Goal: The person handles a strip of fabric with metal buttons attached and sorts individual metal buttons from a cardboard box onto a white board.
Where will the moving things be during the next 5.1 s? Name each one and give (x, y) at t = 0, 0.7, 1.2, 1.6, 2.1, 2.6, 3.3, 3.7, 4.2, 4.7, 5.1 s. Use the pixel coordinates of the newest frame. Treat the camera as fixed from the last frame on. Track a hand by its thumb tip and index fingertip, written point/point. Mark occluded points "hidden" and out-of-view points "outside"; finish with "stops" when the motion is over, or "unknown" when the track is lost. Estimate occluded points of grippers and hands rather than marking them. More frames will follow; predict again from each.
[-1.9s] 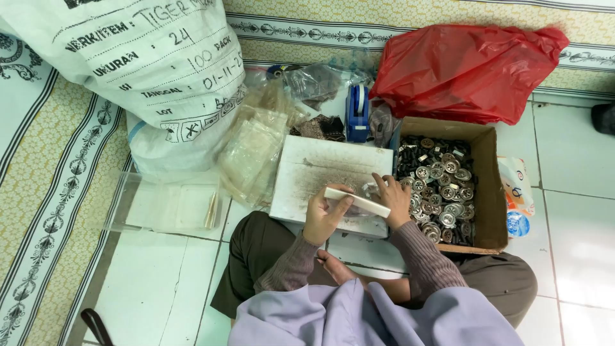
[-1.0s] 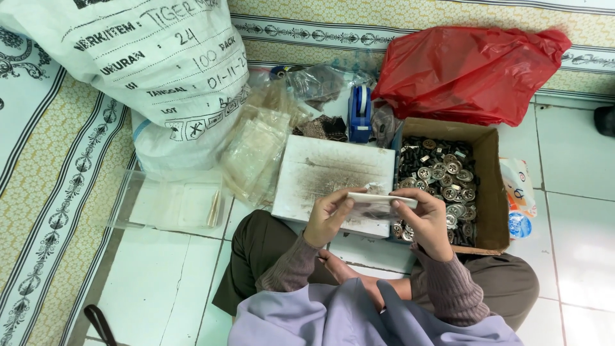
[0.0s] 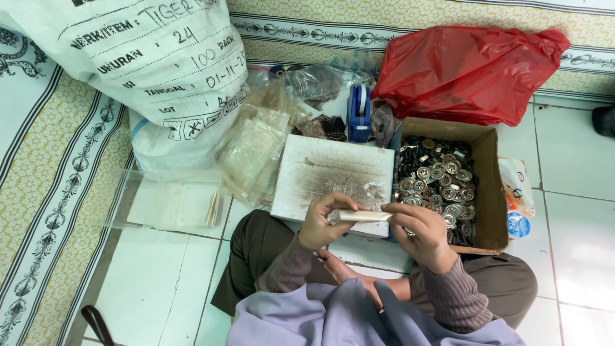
small clear bag of buttons with white card: (363, 217) (364, 218) (366, 207) (367, 209) (372, 205) (377, 202) (382, 195) (378, 196) (380, 196) (383, 199) (373, 194)
left hand: (361, 219)/(357, 214) (353, 226)/(361, 221) (353, 202)/(362, 200) (352, 202)/(355, 198) (342, 197)/(355, 199) (359, 214)/(361, 208) (355, 208)/(354, 196) (374, 203)/(370, 195) (362, 191)/(359, 196) (333, 169)/(345, 165) (370, 193)/(374, 186)
right hand: (393, 215)/(390, 218) (390, 219)/(387, 222) (387, 208)/(378, 193) (385, 199)/(382, 192) (390, 195)/(389, 188) (398, 187)/(398, 180) (402, 185)/(402, 178) (397, 186)/(396, 179) (400, 186)/(399, 180) (408, 187)/(406, 182) (395, 195)/(391, 190)

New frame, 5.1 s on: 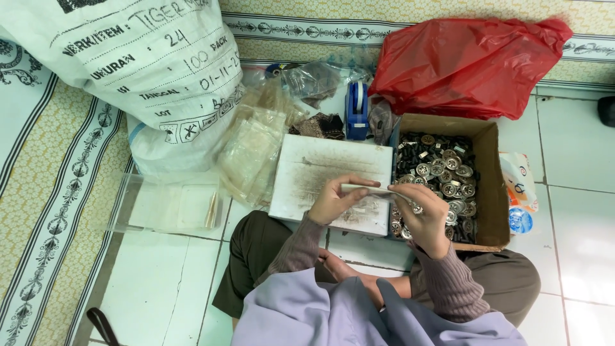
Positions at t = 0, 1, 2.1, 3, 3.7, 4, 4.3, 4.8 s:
small clear bag of buttons with white card: (373, 191) (362, 203) (329, 183) stops
left hand: (369, 191)/(373, 183) (360, 202)/(361, 197) (322, 181)/(324, 182) stops
right hand: (394, 192)/(390, 187) (382, 205)/(380, 202) (380, 122)/(387, 125) (375, 125)/(378, 128) (368, 132)/(373, 135) (367, 135)/(373, 137) (371, 137)/(374, 139) (374, 139)/(374, 140)

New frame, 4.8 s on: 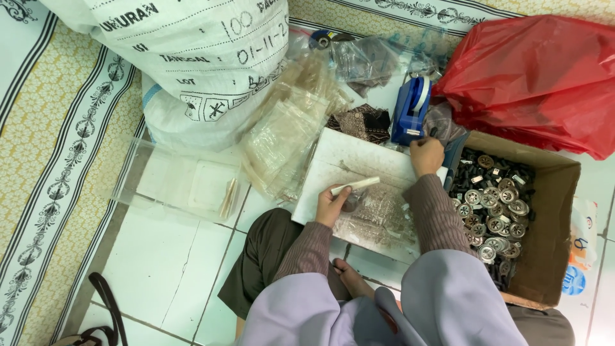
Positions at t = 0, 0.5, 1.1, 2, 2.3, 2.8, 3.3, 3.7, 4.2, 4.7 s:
small clear bag of buttons with white card: (355, 191) (360, 193) (384, 230) (410, 253) (415, 256) (417, 255) (413, 255) (403, 249) (345, 246) (248, 227)
left hand: (349, 189)/(351, 188) (352, 190)/(354, 190) (369, 215)/(373, 214) (400, 244)/(401, 244) (404, 247)/(408, 245) (410, 251)/(415, 253) (397, 246)/(401, 245) (404, 254)/(396, 242) (345, 247)/(344, 235) (250, 231)/(253, 223)
right hand: (417, 145)/(417, 146) (394, 177)/(401, 148) (410, 223)/(430, 185) (428, 255)/(429, 247) (419, 254)/(419, 250) (417, 247)/(420, 246) (411, 259)/(448, 206) (408, 241)/(407, 244) (362, 243)/(356, 237) (255, 225)/(248, 220)

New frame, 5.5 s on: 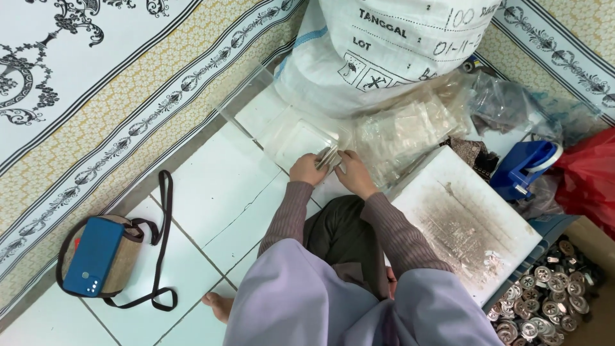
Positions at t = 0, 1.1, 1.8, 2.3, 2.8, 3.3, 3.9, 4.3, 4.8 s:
small clear bag of buttons with white card: (328, 160) (327, 157) (310, 163) stops
brown patterned cloth: (474, 157) (474, 157) (474, 157) (474, 157) (472, 154) (482, 190) (528, 278) (539, 296) (545, 303)
left hand: (326, 167)/(320, 160) (321, 161)/(319, 155) (403, 161)/(398, 145) (463, 168)/(458, 160) (464, 170)/(459, 163) (441, 195)/(444, 189) (476, 243)/(494, 245) (528, 326)/(524, 317) (509, 306)/(500, 302)
right hand: (336, 166)/(339, 152) (331, 171)/(340, 155) (419, 158)/(426, 147) (461, 160)/(459, 162) (460, 168)/(456, 165) (490, 239)/(483, 216) (508, 332)/(501, 302) (513, 318)/(515, 316) (532, 329)/(518, 334)

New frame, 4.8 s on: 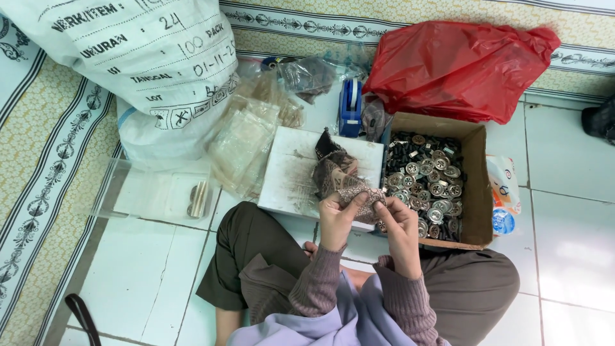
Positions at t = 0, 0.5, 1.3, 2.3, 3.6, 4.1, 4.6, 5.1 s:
brown patterned cloth: (344, 179) (346, 179) (347, 187) (353, 193) stops
left hand: (363, 198)/(360, 200) (363, 195)/(358, 206) (358, 217)/(365, 221) (365, 203)/(365, 222) (368, 208)/(360, 236) (352, 204)/(362, 214) (364, 218)/(369, 225) (354, 201)/(359, 216)
right hand: (376, 202)/(371, 212) (406, 198)/(393, 186) (451, 209)/(401, 181) (428, 212)/(382, 190) (450, 214)/(391, 190) (453, 211)/(403, 187) (436, 210)/(384, 193) (430, 205)/(380, 192)

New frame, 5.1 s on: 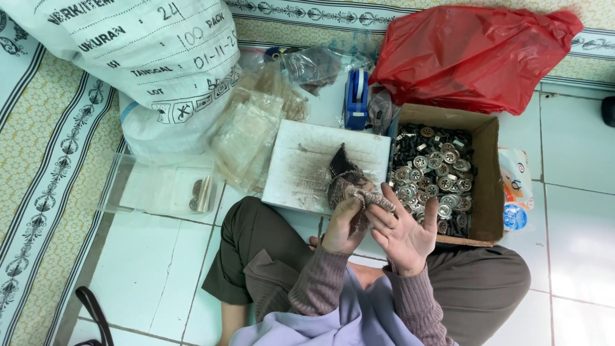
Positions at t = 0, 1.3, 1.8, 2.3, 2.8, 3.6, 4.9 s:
left hand: (357, 196)/(363, 211) (367, 205)/(368, 211) (352, 199)/(356, 205) (377, 209)/(376, 226) (356, 196)/(373, 207) (374, 208)/(373, 220) (384, 212)/(382, 218)
right hand: (436, 199)/(384, 186) (444, 204)/(389, 183) (426, 229)/(378, 194) (436, 214)/(382, 212) (432, 210)/(377, 207) (427, 204)/(380, 208) (401, 212)/(388, 220)

